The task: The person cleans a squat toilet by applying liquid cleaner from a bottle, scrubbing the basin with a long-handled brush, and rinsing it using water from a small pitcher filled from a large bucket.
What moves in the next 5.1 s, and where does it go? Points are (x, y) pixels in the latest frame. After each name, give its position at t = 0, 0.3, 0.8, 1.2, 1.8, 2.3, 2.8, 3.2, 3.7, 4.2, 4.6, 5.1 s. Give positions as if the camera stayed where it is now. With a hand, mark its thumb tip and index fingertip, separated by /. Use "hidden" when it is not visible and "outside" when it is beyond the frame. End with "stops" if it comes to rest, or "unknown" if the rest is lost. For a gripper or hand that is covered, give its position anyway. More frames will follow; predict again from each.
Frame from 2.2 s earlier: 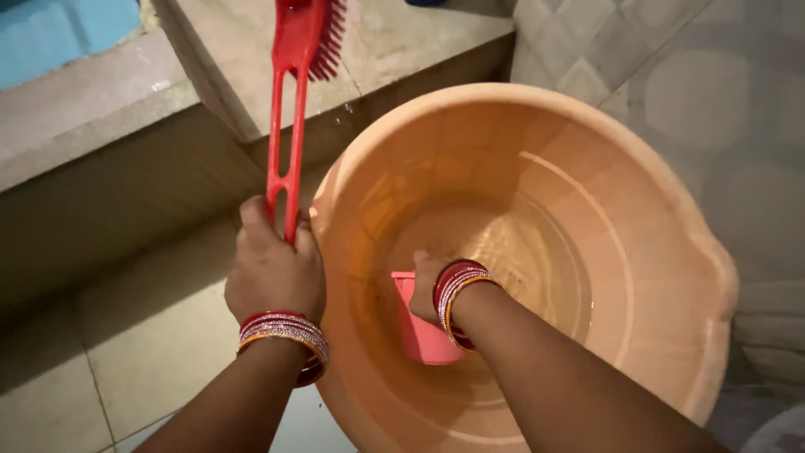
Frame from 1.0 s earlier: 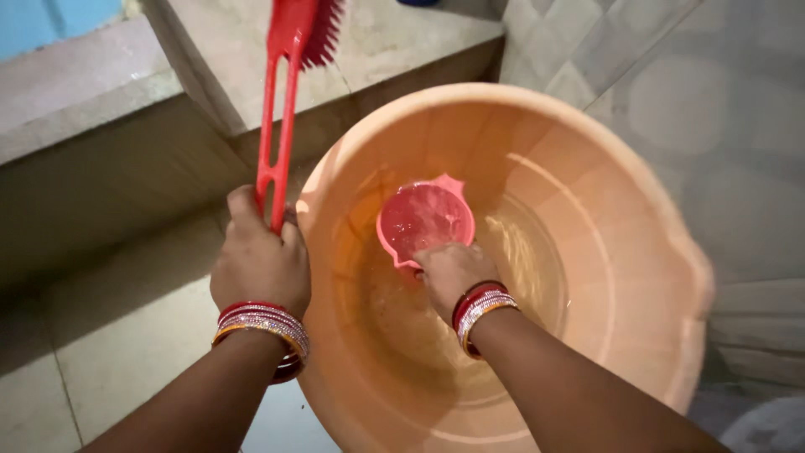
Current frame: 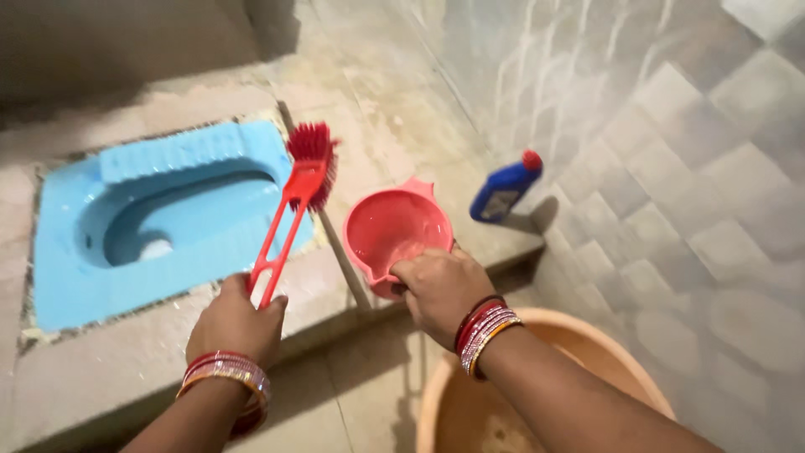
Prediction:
red long-handled toilet brush: (284, 226) (244, 235) (246, 212) (248, 186) (242, 171) (165, 183) (219, 170) (139, 185) (145, 182) (90, 210) (108, 208) (54, 232)
small pink plastic pitcher: (396, 237) (338, 200) (297, 164) (289, 130) (276, 111) (255, 118) (229, 117) (214, 119) (201, 129) (158, 141) (153, 155) (100, 169)
left hand: (280, 299)/(246, 284) (231, 293)/(203, 267) (225, 251)/(218, 229) (232, 215)/(226, 198) (230, 202)/(221, 188) (157, 220)/(139, 208) (212, 200)/(202, 189) (132, 223)/(114, 214) (138, 215)/(125, 204) (92, 245)/(71, 242) (107, 244)/(89, 238) (48, 278)/(29, 267)
right hand: (409, 288)/(404, 283) (347, 239)/(344, 232) (309, 186)/(317, 185) (299, 149)/(308, 148) (284, 121)/(294, 123) (260, 122)/(270, 125) (213, 113)/(235, 115) (201, 105)/(223, 108) (179, 117)/(205, 117) (131, 128)/(160, 128) (114, 144)/(142, 142) (50, 158)/(81, 153)

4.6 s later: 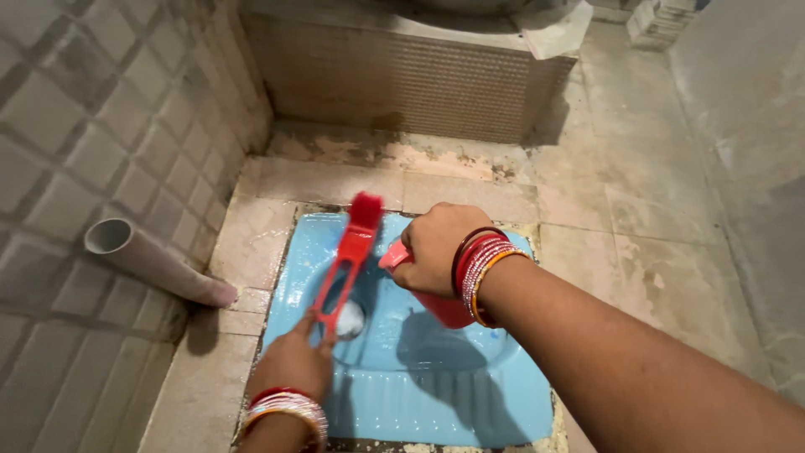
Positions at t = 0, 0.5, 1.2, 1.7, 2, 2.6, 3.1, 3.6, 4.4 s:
red long-handled toilet brush: (338, 284) (288, 303) (257, 417) (343, 408) (363, 378) (395, 351) (346, 339) (415, 355) (389, 335)
small pink plastic pitcher: (434, 296) (378, 302) (356, 294) (489, 402) (557, 391) (582, 384) (580, 391) (545, 390) (514, 378)
left hand: (331, 336)/(311, 310) (275, 367)/(257, 333) outside/(220, 445) outside/(314, 420) (342, 415)/(336, 397) (392, 372)/(383, 352) (355, 367)/(346, 352) (411, 379)/(402, 358) (378, 360)/(376, 336)
right hand: (401, 272)/(422, 265) (338, 278)/(361, 266) (290, 397)/(305, 364) (438, 391)/(450, 359) (504, 367)/(521, 343) (529, 353)/(544, 336) (531, 355)/(545, 341) (499, 358)/(519, 341) (467, 338)/(487, 328)

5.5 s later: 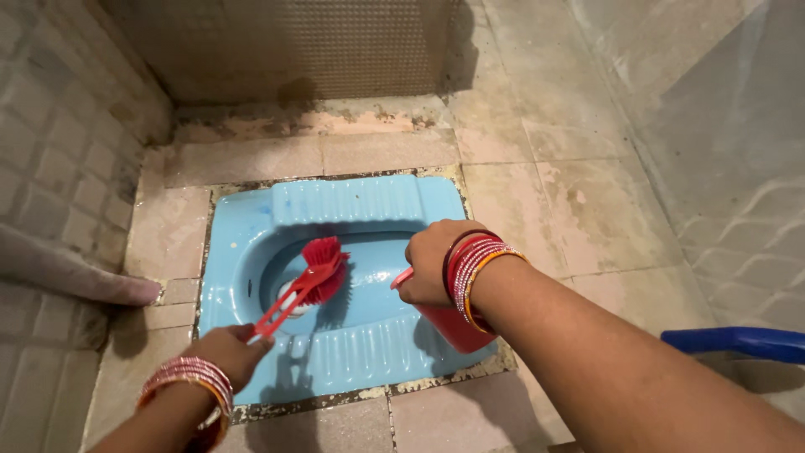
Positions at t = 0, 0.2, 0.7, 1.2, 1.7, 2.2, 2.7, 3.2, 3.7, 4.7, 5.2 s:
red long-handled toilet brush: (282, 308) (317, 319) (407, 361) (518, 432) outside outside outside outside outside (487, 421) (392, 413)
small pink plastic pitcher: (450, 318) (460, 340) outside outside outside outside outside outside outside outside (521, 438)
left hand: (274, 336)/(256, 332) (318, 365)/(293, 385) outside/(386, 432) outside outside outside outside outside outside outside outside/(355, 431)
right hand: (410, 291)/(428, 277) (421, 310)/(434, 293) outside/(568, 416) outside outside outside outside outside outside outside outside

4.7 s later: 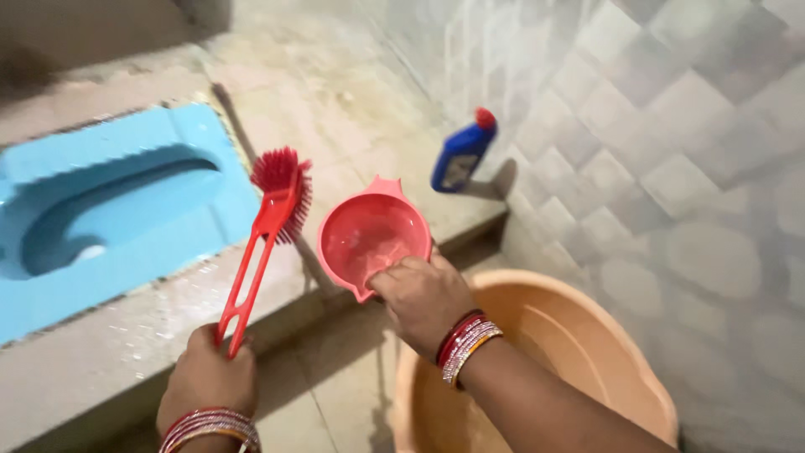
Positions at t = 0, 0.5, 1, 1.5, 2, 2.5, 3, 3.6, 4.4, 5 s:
red long-handled toilet brush: (252, 271) (177, 300) (78, 338) (110, 308) (183, 232) (55, 281) (177, 218) (10, 261) (45, 296) (80, 265)
small pink plastic pitcher: (374, 239) (201, 223) (141, 221) (109, 223) (183, 160) (179, 151) (190, 156) (171, 168) (174, 205) (205, 232)
left hand: (246, 340)/(220, 334) (172, 350)/(148, 330) (45, 404)/(44, 388) (86, 347)/(77, 334) (172, 250)/(168, 250) (90, 280)/(88, 287) (167, 232)/(166, 241) (38, 269)/(26, 275) (30, 335)/(19, 339) (79, 347)/(59, 345)
right hand: (387, 292)/(373, 288) (218, 264)/(233, 264) (155, 255)/(177, 255) (115, 248)/(154, 242) (184, 182)/(217, 169) (181, 167)/(207, 165) (178, 165)/(209, 153) (113, 161)/(142, 153) (107, 200)/(136, 186) (179, 205)/(203, 206)

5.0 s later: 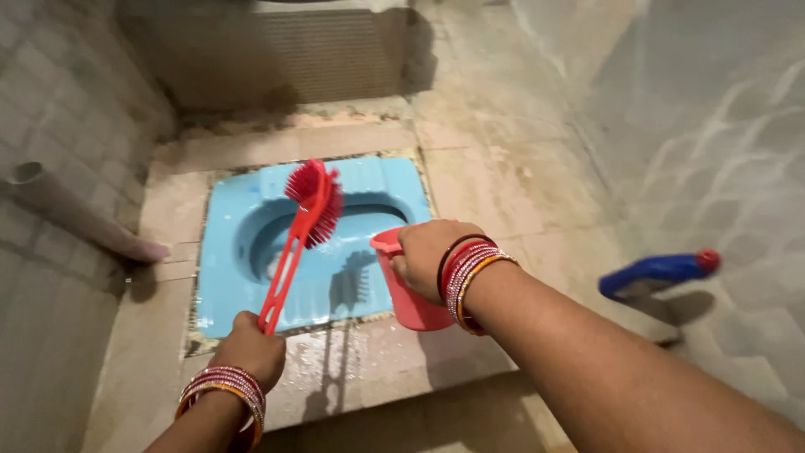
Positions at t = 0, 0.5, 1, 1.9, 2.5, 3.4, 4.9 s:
red long-handled toilet brush: (287, 267) (406, 283) (502, 358) (525, 382) (529, 385) (463, 327) (268, 356)
small pink plastic pitcher: (413, 287) (527, 385) outside outside outside (606, 412) (375, 335)
left hand: (274, 338)/(257, 328) (399, 369)/(384, 360) (499, 431)/(473, 430) (522, 444)/(504, 440) (529, 440)/(510, 440) (456, 396)/(420, 397) (255, 402)/(240, 376)
right hand: (402, 261)/(412, 260) (525, 355)/(523, 348) outside outside outside outside (346, 350)/(383, 338)

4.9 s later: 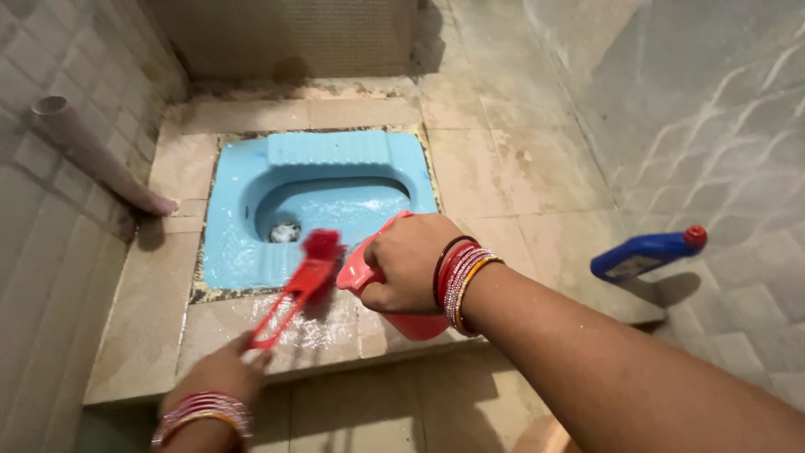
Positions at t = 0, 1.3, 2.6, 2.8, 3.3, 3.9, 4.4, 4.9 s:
red long-handled toilet brush: (279, 312) (179, 205) (329, 192) (302, 198) (294, 203) (393, 245) (475, 313) (497, 337)
small pink plastic pitcher: (392, 279) (249, 102) (451, 95) (444, 102) (402, 205) (519, 351) outside outside
left hand: (267, 352)/(251, 330) (177, 234)/(153, 228) (320, 211)/(309, 198) (298, 230)/(280, 217) (295, 256)/(272, 260) (386, 335)/(372, 313) (468, 388)/(448, 370) (491, 407)/(474, 390)
right hand: (367, 290)/(399, 284) (245, 147)/(248, 134) (401, 140)/(404, 122) (388, 150)/(397, 132) (379, 179)/(397, 177) (481, 301)/(500, 299) (560, 408)/(576, 420) outside

